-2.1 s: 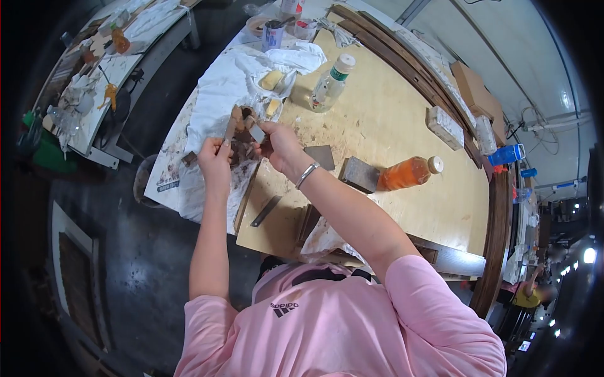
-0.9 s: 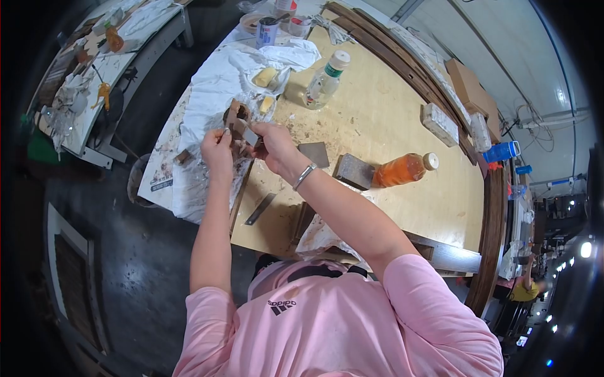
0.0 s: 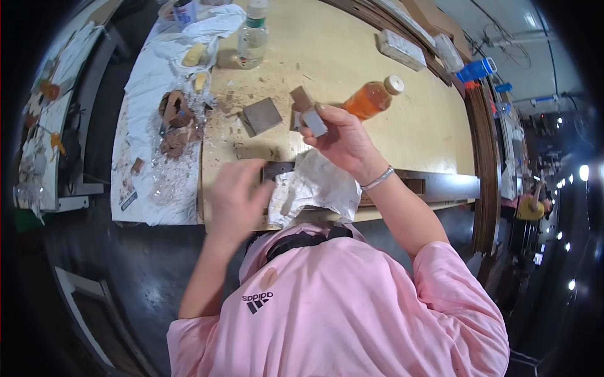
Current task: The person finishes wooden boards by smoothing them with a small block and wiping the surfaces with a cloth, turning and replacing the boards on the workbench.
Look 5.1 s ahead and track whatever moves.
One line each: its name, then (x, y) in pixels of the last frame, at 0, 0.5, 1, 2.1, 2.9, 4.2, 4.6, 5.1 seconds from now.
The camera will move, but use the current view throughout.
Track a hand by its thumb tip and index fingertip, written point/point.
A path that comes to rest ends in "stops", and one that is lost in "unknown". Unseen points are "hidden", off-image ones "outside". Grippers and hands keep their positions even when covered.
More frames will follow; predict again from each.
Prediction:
stained white cloth: (314, 188) (293, 189) (173, 229) (266, 221) (382, 197) (377, 174) (323, 157) (262, 166)
small gray scraper block: (309, 111) (343, 149) (300, 161) (400, 164) (480, 179) (477, 169) stops
long dark wooden board with rectangular cutout: (406, 186) (406, 186) (406, 186) (406, 186) (406, 186) (405, 184) (380, 183) (401, 185)
left hand: (270, 185)/(261, 160) (288, 230)/(283, 211) (153, 213)/(152, 212) (271, 200)/(281, 190) (406, 179)/(409, 166) (399, 171)/(403, 167) (355, 151)/(350, 138) (286, 149)/(276, 143)
right hand: (321, 103)/(308, 109) (344, 151)/(343, 150) (300, 166)/(305, 159) (401, 168)/(404, 169) (480, 179)/(482, 178) (477, 170)/(476, 168) stops

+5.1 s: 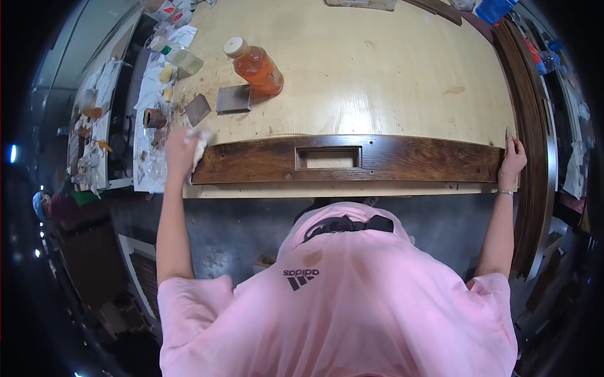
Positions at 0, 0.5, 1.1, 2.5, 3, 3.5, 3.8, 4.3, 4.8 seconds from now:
stained white cloth: (197, 148) (170, 143) (353, 118) (346, 116) (344, 115) (308, 110) (214, 144) (222, 143) (193, 156)
small gray scraper block: (509, 137) (511, 139) (525, 154) (518, 180) (510, 191) (441, 178) (373, 178) (197, 173) (312, 194)
long dark wooden board with rectangular cutout: (363, 156) (363, 157) (375, 149) stops
left hand: (193, 134)/(190, 131) (166, 139)/(161, 141) (349, 116)/(342, 113) (344, 111)/(334, 111) (342, 111)/(332, 109) (301, 106)/(300, 104) (215, 136)/(217, 129) (222, 137)/(228, 129) (188, 143)/(192, 136)
right hand: (509, 136)/(509, 136) (511, 136)/(512, 136) (521, 155)/(522, 154) (517, 185)/(518, 177) (510, 194)/(513, 194) (458, 194)/(465, 192) (368, 188)/(374, 187) (185, 194)/(184, 191) (299, 205)/(307, 201)

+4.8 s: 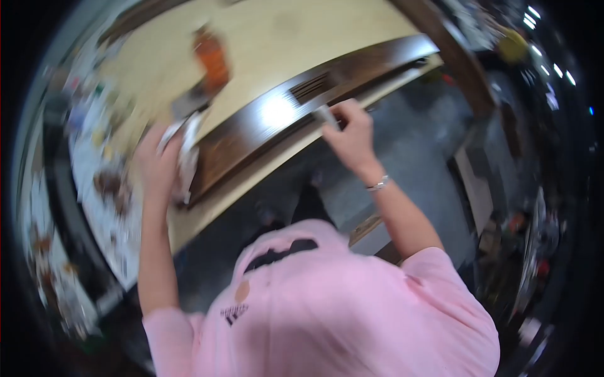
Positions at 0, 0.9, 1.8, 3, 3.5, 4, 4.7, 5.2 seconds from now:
stained white cloth: (186, 151) (348, 78) (172, 193) (230, 129) (294, 112) (278, 118) (252, 134) (185, 166)
small gray scraper block: (327, 117) (354, 65) (364, 66) (138, 196) stops
left hand: (177, 135)/(177, 129) (338, 96)/(337, 73) (161, 205)/(159, 198) (183, 159)/(177, 156) (240, 136)/(229, 126) (226, 136)/(231, 127) (234, 139)/(217, 119) (175, 178)/(162, 166)
right hand: (326, 124)/(331, 116) (377, 59)/(371, 59) (365, 59)/(362, 60) (253, 161)/(233, 161) (293, 107)/(273, 93) (314, 74)/(313, 88) (313, 113)/(297, 76) (310, 110)/(295, 75)

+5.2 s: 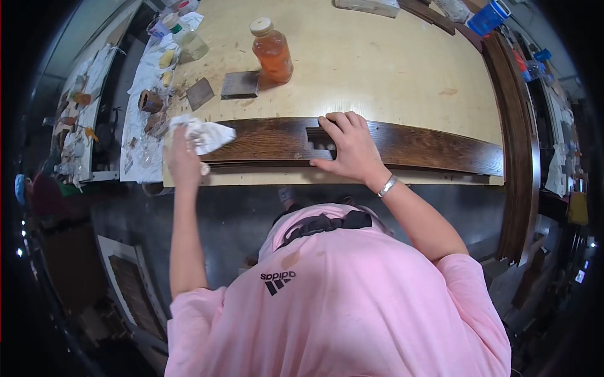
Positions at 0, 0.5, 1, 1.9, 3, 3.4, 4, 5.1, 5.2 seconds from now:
stained white cloth: (203, 138) (212, 146) (197, 143) (294, 129) (285, 104) (303, 81) (435, 121) (497, 139) (454, 145)
long dark wooden board with rectangular cutout: (363, 139) (363, 139) (363, 139) (363, 139) (363, 139) (363, 139) (378, 141) stops
left hand: (190, 142)/(186, 126) (204, 155)/(197, 137) (190, 149)/(183, 127) (298, 120)/(299, 117) (281, 91)/(286, 95) (242, 120)/(241, 115) (243, 118)/(243, 115) (237, 117)/(236, 118) (237, 117)/(234, 119)
right hand: (318, 160)/(324, 120) (319, 160)/(323, 121) (320, 160)/(323, 122) (317, 162)/(324, 122) (303, 140)/(320, 104) (303, 103)/(302, 91) (429, 133)/(431, 133) (487, 153)/(487, 148) (444, 169)/(442, 161)

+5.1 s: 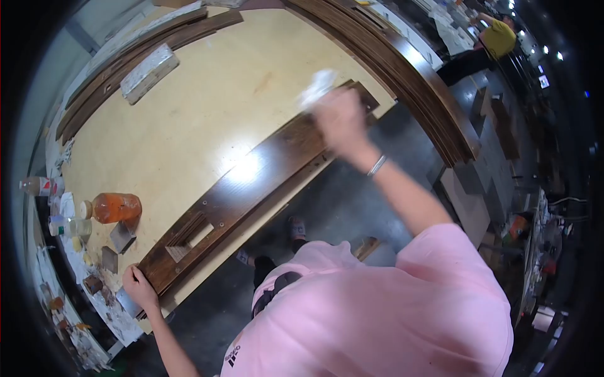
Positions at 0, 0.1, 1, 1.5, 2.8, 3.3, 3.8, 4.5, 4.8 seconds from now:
stained white cloth: (319, 90) (277, 146) (354, 120) (296, 165) (136, 307) (142, 300) (155, 283) (214, 237) (191, 260)
left hand: (134, 268)/(135, 267) (134, 267)/(135, 267) (132, 267)/(133, 268) (135, 266)/(135, 267) (144, 263)/(148, 252) (141, 265)/(146, 256) (142, 266)/(146, 261) (140, 269)/(140, 267) (139, 270)/(138, 270)
right hand: (320, 115)/(316, 110) (286, 177)/(276, 174) (353, 124)/(354, 124) (290, 172)/(288, 171) (144, 328)/(140, 322) (152, 324)/(150, 319) (160, 306)/(151, 300) (202, 250)/(204, 250) (182, 267)/(184, 262)

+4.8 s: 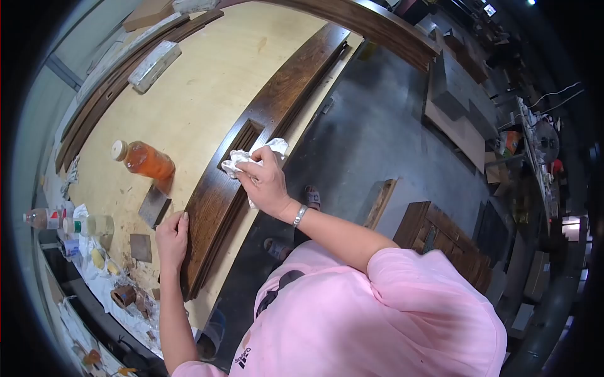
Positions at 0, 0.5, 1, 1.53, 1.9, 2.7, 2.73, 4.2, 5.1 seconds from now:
stained white cloth: (249, 162) (300, 85) (333, 46) (363, 29) (286, 54) (321, 25) (319, 28) (186, 211) (197, 221)
left hand: (183, 215)/(181, 222) (187, 217)/(180, 208) (182, 224)/(176, 212) (181, 209)/(171, 205) (288, 67)/(277, 58) (325, 28)/(321, 34) (323, 29)/(320, 35) (193, 216)/(171, 210) (216, 222)/(199, 216)
right hand: (239, 176)/(241, 169) (296, 90)/(303, 88) (335, 41)/(332, 48) (361, 24)/(364, 24) (301, 53)/(294, 46) (295, 87)/(284, 80) (293, 88)/(282, 80) (289, 90)/(271, 76) (288, 87)/(268, 76)

